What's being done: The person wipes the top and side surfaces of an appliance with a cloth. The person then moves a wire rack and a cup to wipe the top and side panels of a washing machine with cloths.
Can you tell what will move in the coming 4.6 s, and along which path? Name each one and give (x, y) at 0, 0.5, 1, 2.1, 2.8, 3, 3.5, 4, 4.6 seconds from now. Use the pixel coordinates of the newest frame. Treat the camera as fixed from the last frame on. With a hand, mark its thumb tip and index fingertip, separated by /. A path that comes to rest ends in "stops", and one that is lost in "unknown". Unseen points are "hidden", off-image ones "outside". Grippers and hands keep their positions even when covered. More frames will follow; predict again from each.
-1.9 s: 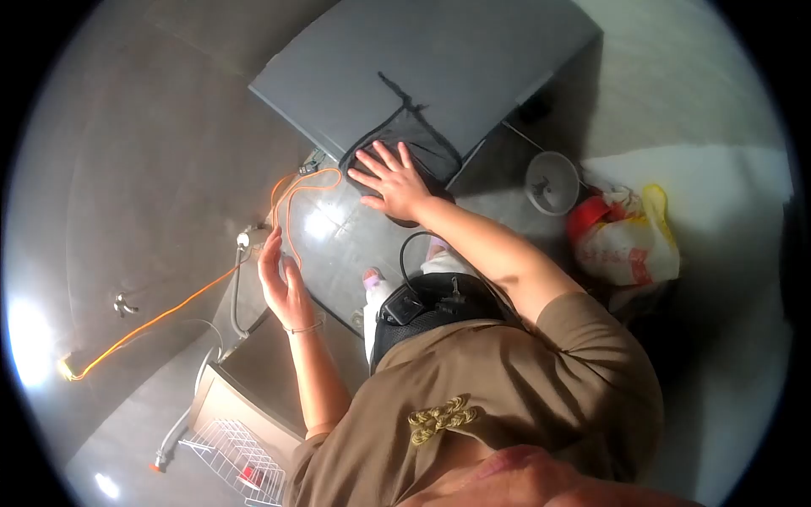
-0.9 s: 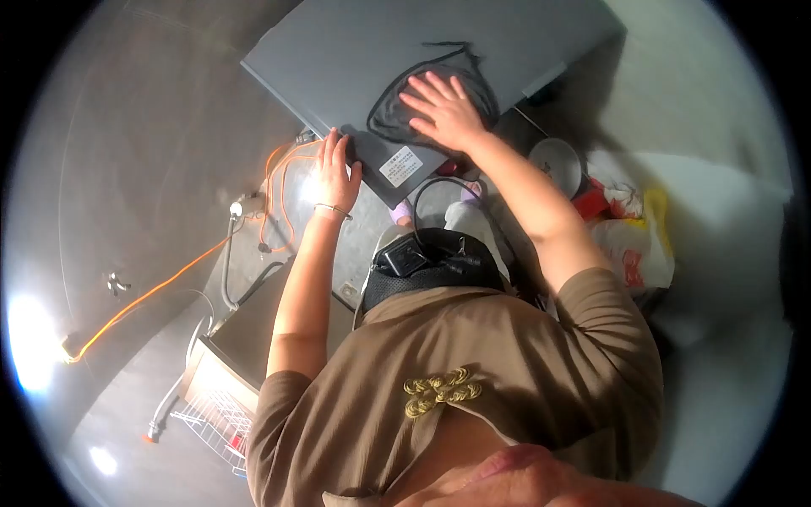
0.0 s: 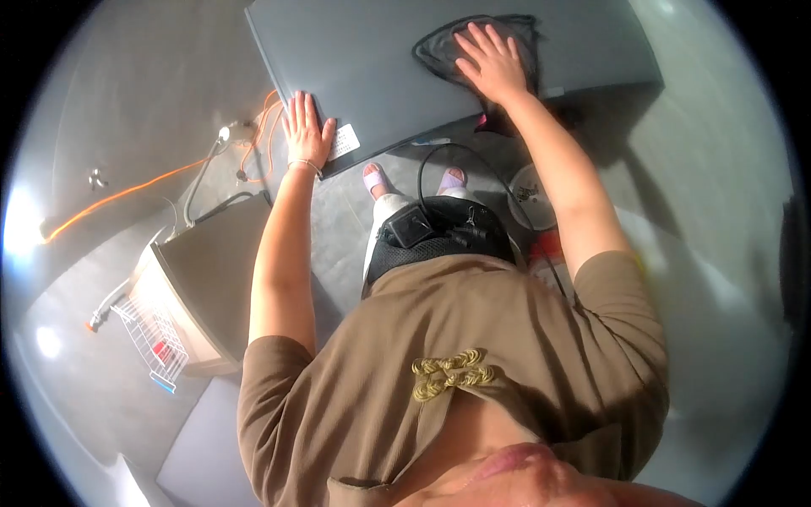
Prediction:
dark gray cleaning cloth: (484, 58) (528, 55) (526, 74) (599, 82) (612, 80) (594, 85) (585, 82) hidden hidden
left hand: (332, 119)/(306, 94) (325, 134)/(299, 109) (324, 148)/(299, 121) (331, 152)/(302, 120) (332, 155)/(305, 121) (334, 154)/(305, 119) (312, 162)/(291, 130) (319, 128)/(297, 98) (339, 119)/(314, 88)
right hand: (459, 61)/(456, 35) (506, 47)/(511, 23) (491, 70)/(503, 46) (585, 90)/(585, 62) (574, 84)/(580, 57) (549, 109)/(547, 74) (557, 85)/(555, 57) unknown

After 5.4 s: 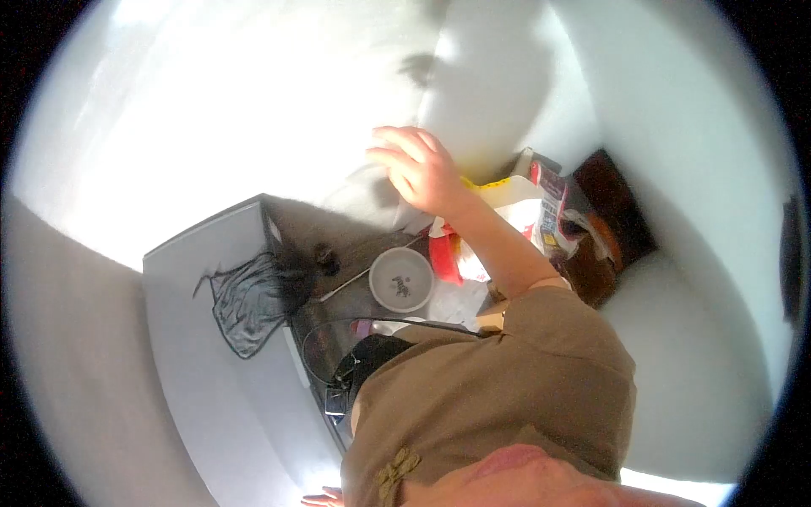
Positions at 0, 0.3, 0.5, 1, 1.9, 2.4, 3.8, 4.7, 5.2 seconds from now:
dark gray cleaning cloth: (258, 300) (258, 300) (258, 300) (181, 337) (196, 196) (186, 226) (101, 251) (128, 314) (182, 346)
left hand: (320, 473)/(299, 485) (307, 471)/(285, 482) (308, 481)/(286, 490) outside outside outside outside stops
right hand: (397, 162)/(374, 153) (403, 168)/(384, 161) (383, 178)/(366, 173) (230, 344)/(201, 330) (187, 220)/(180, 201) (172, 277)/(159, 258) (110, 258)/(100, 246) (155, 363)/(134, 360) (243, 370)/(222, 382)

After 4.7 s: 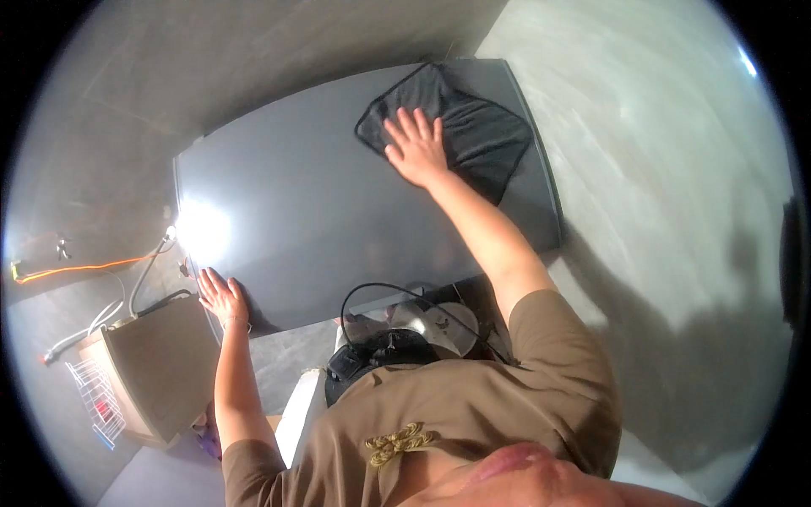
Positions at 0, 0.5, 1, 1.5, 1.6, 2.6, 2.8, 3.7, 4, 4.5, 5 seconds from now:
dark gray cleaning cloth: (450, 131) (430, 206) (516, 126) (466, 85) (435, 87) (372, 215) (438, 178) (363, 125) (326, 203) (419, 210) (530, 185)
right hand: (389, 148)/(389, 121) (397, 258)/(382, 235) (497, 132)/(504, 112) (401, 66)/(407, 49) (368, 77)/(371, 57) (370, 264)/(351, 242) (430, 208)/(424, 183) (305, 139)/(307, 112) (283, 246)/(271, 220) (407, 243)/(396, 218) (507, 183)/(520, 163)

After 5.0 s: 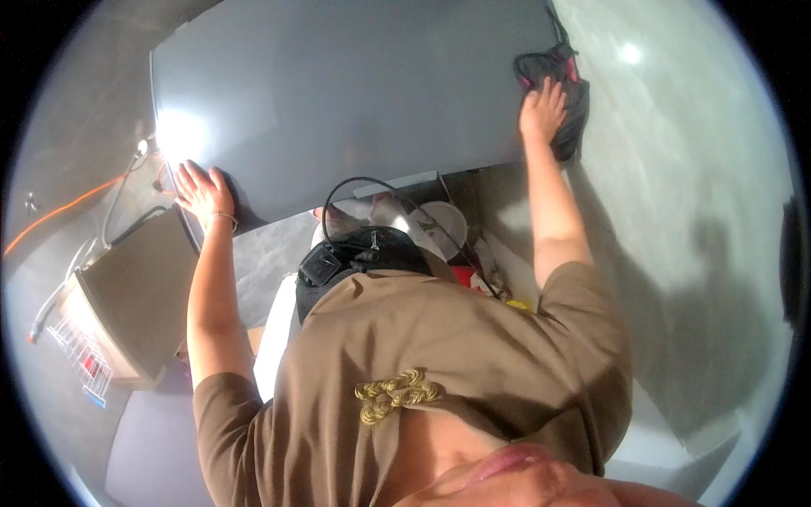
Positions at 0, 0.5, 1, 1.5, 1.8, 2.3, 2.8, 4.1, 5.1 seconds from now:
dark gray cleaning cloth: (558, 99) (422, 113) (492, 82) (516, 76) (413, 104) (471, 81) (538, 66) (563, 95) (309, 117)
right hand: (534, 91)/(549, 76) (353, 149)/(350, 115) (464, 80)/(459, 54) (467, 60)/(483, 41) (349, 144)/(344, 111) (439, 86)/(437, 63) (505, 50)/(519, 35) (548, 99)/(555, 81) (282, 181)/(252, 162)

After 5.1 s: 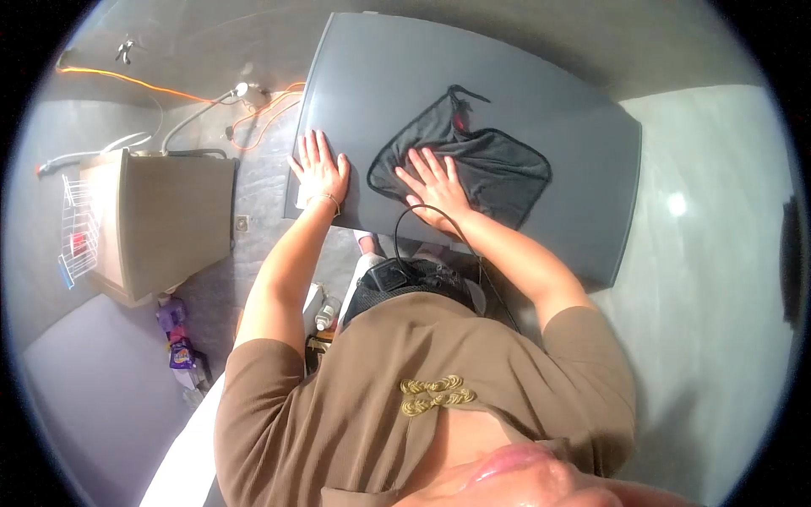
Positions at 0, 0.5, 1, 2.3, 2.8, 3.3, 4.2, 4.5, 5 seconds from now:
dark gray cleaning cloth: (463, 165) (432, 87) (454, 58) (519, 176) (400, 148) (360, 74) (404, 43) (467, 62) (509, 96)
right hand: (411, 200)/(399, 170) (378, 100)/(373, 75) (413, 38)/(417, 19) (476, 182)/(489, 156) (372, 199)/(349, 175) (318, 92)/(306, 73) (369, 22)/(376, 10) (446, 37)/(455, 25) (496, 79)/(505, 63)

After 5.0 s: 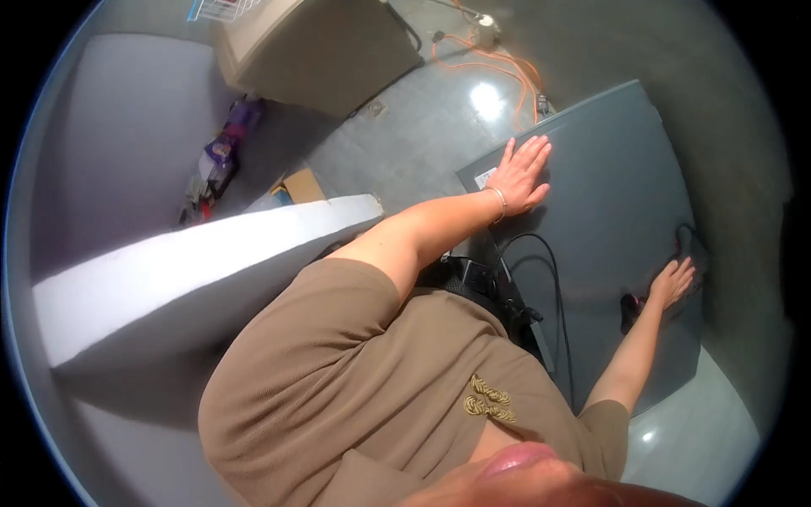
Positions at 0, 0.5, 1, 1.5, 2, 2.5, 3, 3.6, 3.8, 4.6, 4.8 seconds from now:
dark gray cleaning cloth: (669, 279) (656, 303) (641, 328) (615, 323) (590, 225) (623, 145) (633, 134) (591, 160) (583, 180) (675, 197) (681, 204)

